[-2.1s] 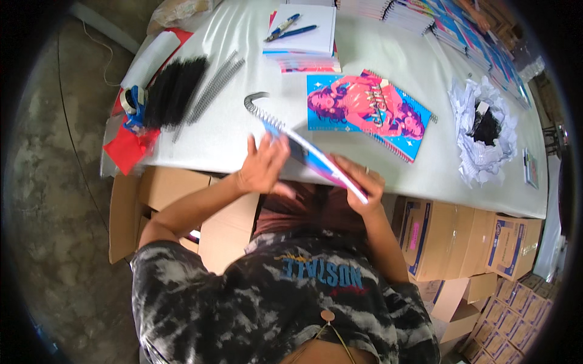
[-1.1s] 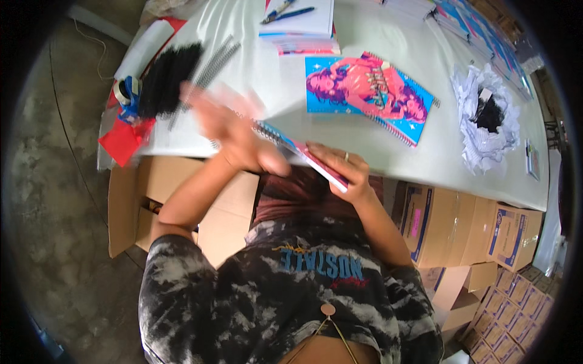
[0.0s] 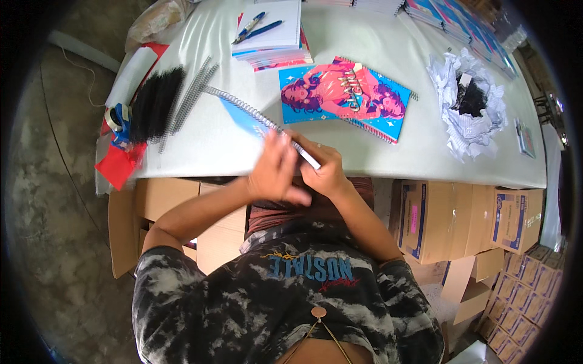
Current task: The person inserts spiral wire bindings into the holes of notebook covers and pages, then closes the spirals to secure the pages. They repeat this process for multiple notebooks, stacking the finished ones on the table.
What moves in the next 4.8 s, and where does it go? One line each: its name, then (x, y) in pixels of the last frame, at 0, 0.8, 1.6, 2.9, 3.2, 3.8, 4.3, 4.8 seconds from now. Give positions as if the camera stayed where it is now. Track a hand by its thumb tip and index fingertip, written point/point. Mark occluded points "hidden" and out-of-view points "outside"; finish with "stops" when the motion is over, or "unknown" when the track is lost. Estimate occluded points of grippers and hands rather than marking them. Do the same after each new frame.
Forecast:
pink and blue Glam Girl notebook: (264, 130) (303, 177) (322, 159) (360, 91) stops
pink and blue Glam Girl notebook with white pages: hidden hidden hidden (396, 117) (411, 105) (321, 118) (299, 130) (298, 141)
notebook back cover with white inside: (269, 25) (269, 25) (269, 25) (270, 29) (280, 14) (314, 125) (299, 133) (295, 144)
black spiral coil: (252, 112) (288, 125) (340, 149) (341, 112) stops
left hand: (300, 208)/(294, 147) (273, 131)/(281, 121) (305, 137)/(305, 125) (285, 55)/(282, 36) (278, 27)/(276, 20) (257, 98)/(262, 93) (262, 136)/(257, 122) (213, 98)/(210, 94)
right hand: (294, 160)/(289, 134) (303, 137)/(298, 121) (329, 151)/(335, 130) (414, 151)/(412, 143) (436, 150)/(435, 136) (379, 152)/(364, 131) (330, 149)/(330, 141) (329, 147)/(325, 132)

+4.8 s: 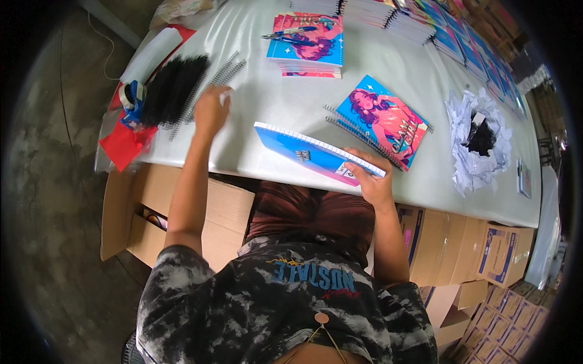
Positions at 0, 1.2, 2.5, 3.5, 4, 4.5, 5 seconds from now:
pink and blue Glam Girl notebook with white pages: (317, 155) (325, 138) (312, 154) (301, 172) (271, 184) (319, 149) (305, 169)
notebook back cover with white inside: (315, 157) (322, 142) (311, 157) (295, 170) (306, 160) (316, 152) hidden
black spiral coil: hidden (267, 101) (230, 100) (242, 130) (232, 128) (219, 127) (266, 137)
left hand: (232, 96)/(229, 92) (263, 97)/(260, 116) (283, 169)/(276, 124) (282, 189)/(269, 150) (269, 64)/(275, 48) (306, 112)/(283, 89) (290, 182)/(265, 118)
right hand: (346, 165)/(345, 150) (353, 154)/(354, 138) (341, 172)/(337, 156) (322, 184)/(322, 169) (295, 199)/(279, 191) (344, 163)/(343, 147) (323, 182)/(324, 164)

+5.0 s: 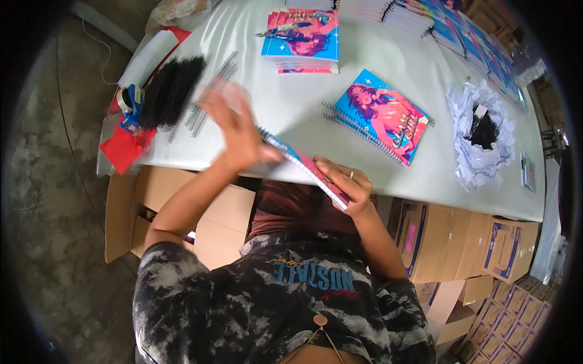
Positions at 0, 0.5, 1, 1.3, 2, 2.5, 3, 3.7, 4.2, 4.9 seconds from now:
pink and blue Glam Girl notebook with white pages: (302, 166) (295, 164) (297, 155) (291, 148) (289, 150) (333, 184) (325, 174) (383, 116) stops
pink and blue Glam Girl notebook: (301, 35) (301, 35) (301, 35) (301, 35) (301, 35) (301, 35) (301, 35) (301, 35) (301, 35) (332, 34)
black spiral coil: (262, 135) (252, 138) (259, 126) (267, 128) (276, 133) (321, 135) (336, 156) (398, 93) (394, 87) (395, 87)
left hand: (288, 179)/(261, 115) (278, 195)/(254, 129) (303, 220)/(311, 180) (303, 229)/(314, 182) (330, 210)/(330, 152) (294, 137)/(307, 138) (310, 146)/(311, 140) (351, 102)/(345, 100) (351, 96)/(342, 93) (286, 18)/(286, 12)
right hand: (321, 179)/(322, 161) (319, 180)/(319, 164) (318, 176)/(319, 159) (315, 175)/(316, 156) (302, 176)/(305, 148) (323, 161)/(330, 117) (327, 159)/(336, 153) (414, 136)/(418, 132) (416, 127)/(422, 128) (410, 127)/(434, 119)

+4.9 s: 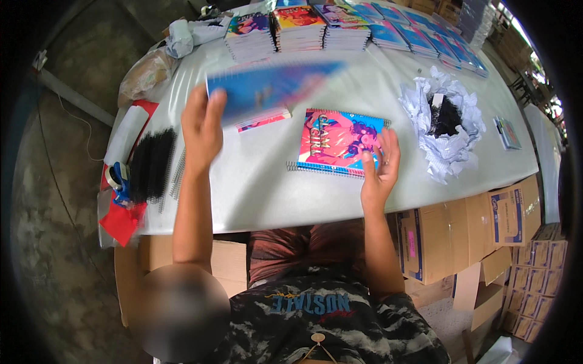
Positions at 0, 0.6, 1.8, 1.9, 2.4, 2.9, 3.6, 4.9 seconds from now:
pink and blue Glam Girl notebook: (269, 89) (272, 198) (271, 189) (277, 183) (290, 179) (290, 179) (288, 183) (273, 212)
black spiral coil: hidden hidden hidden hidden (225, 169) (215, 188) (226, 163) (206, 183)
left hand: (221, 93)/(223, 84) (243, 197)/(243, 194) (176, 149)/(183, 145) (193, 161)/(202, 161) (221, 165)/(226, 175) (227, 149)/(231, 175) (231, 169)/(230, 158) (267, 230)/(229, 189)
right hand: (363, 151)/(385, 133) (301, 209)/(295, 195) (299, 202)/(290, 186) (302, 194)/(295, 176) (316, 184)/(312, 168) (316, 187)/(310, 174) (314, 191)/(305, 179) (293, 224)/(287, 211)

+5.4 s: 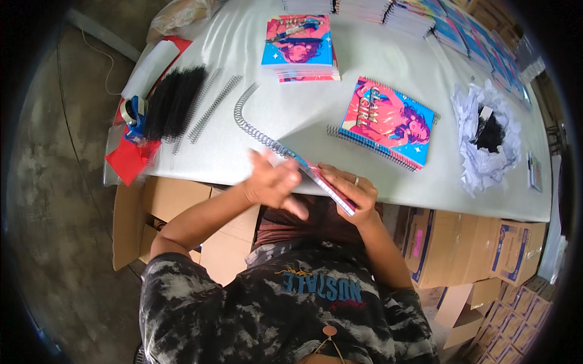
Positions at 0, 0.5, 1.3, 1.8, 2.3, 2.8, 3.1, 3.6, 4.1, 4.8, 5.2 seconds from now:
pink and blue Glam Girl notebook: (308, 170) (304, 166) (293, 159) (313, 178) (315, 183) (361, 155) (397, 101) (389, 119) stops
pink and blue Glam Girl notebook: (298, 41) (298, 41) (298, 41) (298, 41) (298, 41) (298, 41) (298, 41) (298, 41) (316, 6) (335, 151) (331, 147)
black spiral coil: (252, 130) (259, 128) (286, 144) (307, 157) (322, 143) (346, 143) (357, 143) (372, 144) stops
left hand: (305, 211)/(283, 156) (316, 212)/(305, 155) (321, 230)/(328, 183) (302, 173)/(306, 143) (310, 150)/(315, 139) (319, 120)/(310, 84) (359, 101)/(343, 86) (326, 71)/(324, 56) (292, 10)/outside (263, 115)/(264, 105) (206, 86)/(202, 86)
right hand: (324, 186)/(323, 169) (324, 182)/(317, 167) (307, 181)/(302, 158) (296, 196)/(310, 127) (323, 154)/(326, 146) (412, 144)/(426, 135) (424, 149)/(440, 151) (407, 158)/(431, 155) (410, 162)/(436, 155) (364, 168)/(365, 154) (361, 167)/(363, 150)

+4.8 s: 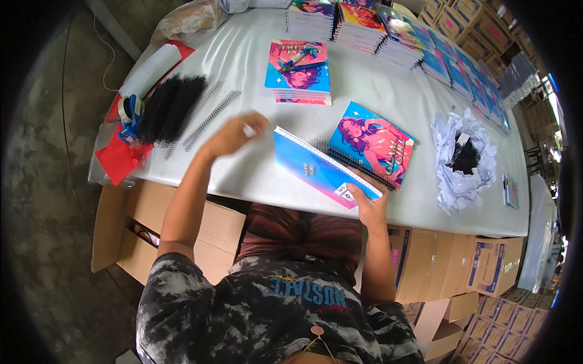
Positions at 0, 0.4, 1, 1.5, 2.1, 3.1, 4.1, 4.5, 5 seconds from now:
pink and blue Glam Girl notebook: (321, 169) (317, 166) (320, 163) (318, 168) (314, 174) (298, 191) (293, 184) (288, 186) (281, 166)
black spiral coil: hidden (203, 94) (268, 123) (219, 112) (275, 138) (228, 139) (247, 144) (274, 166) (264, 141)
left hand: (255, 132)/(256, 123) (203, 98)/(197, 98) (264, 124)/(262, 137) (268, 135)/(272, 121) (268, 141)/(273, 128) (271, 208)/(253, 153) (277, 214)/(269, 163) (295, 202)/(279, 139) (296, 237)/(308, 189)
right hand: (347, 185)/(348, 172) (344, 184)/(346, 168) (346, 179)/(348, 162) (344, 182)/(343, 167) (341, 189)/(334, 174) (312, 206)/(312, 192) (310, 193)/(308, 180) (306, 195)/(302, 180) (305, 194)/(303, 176)

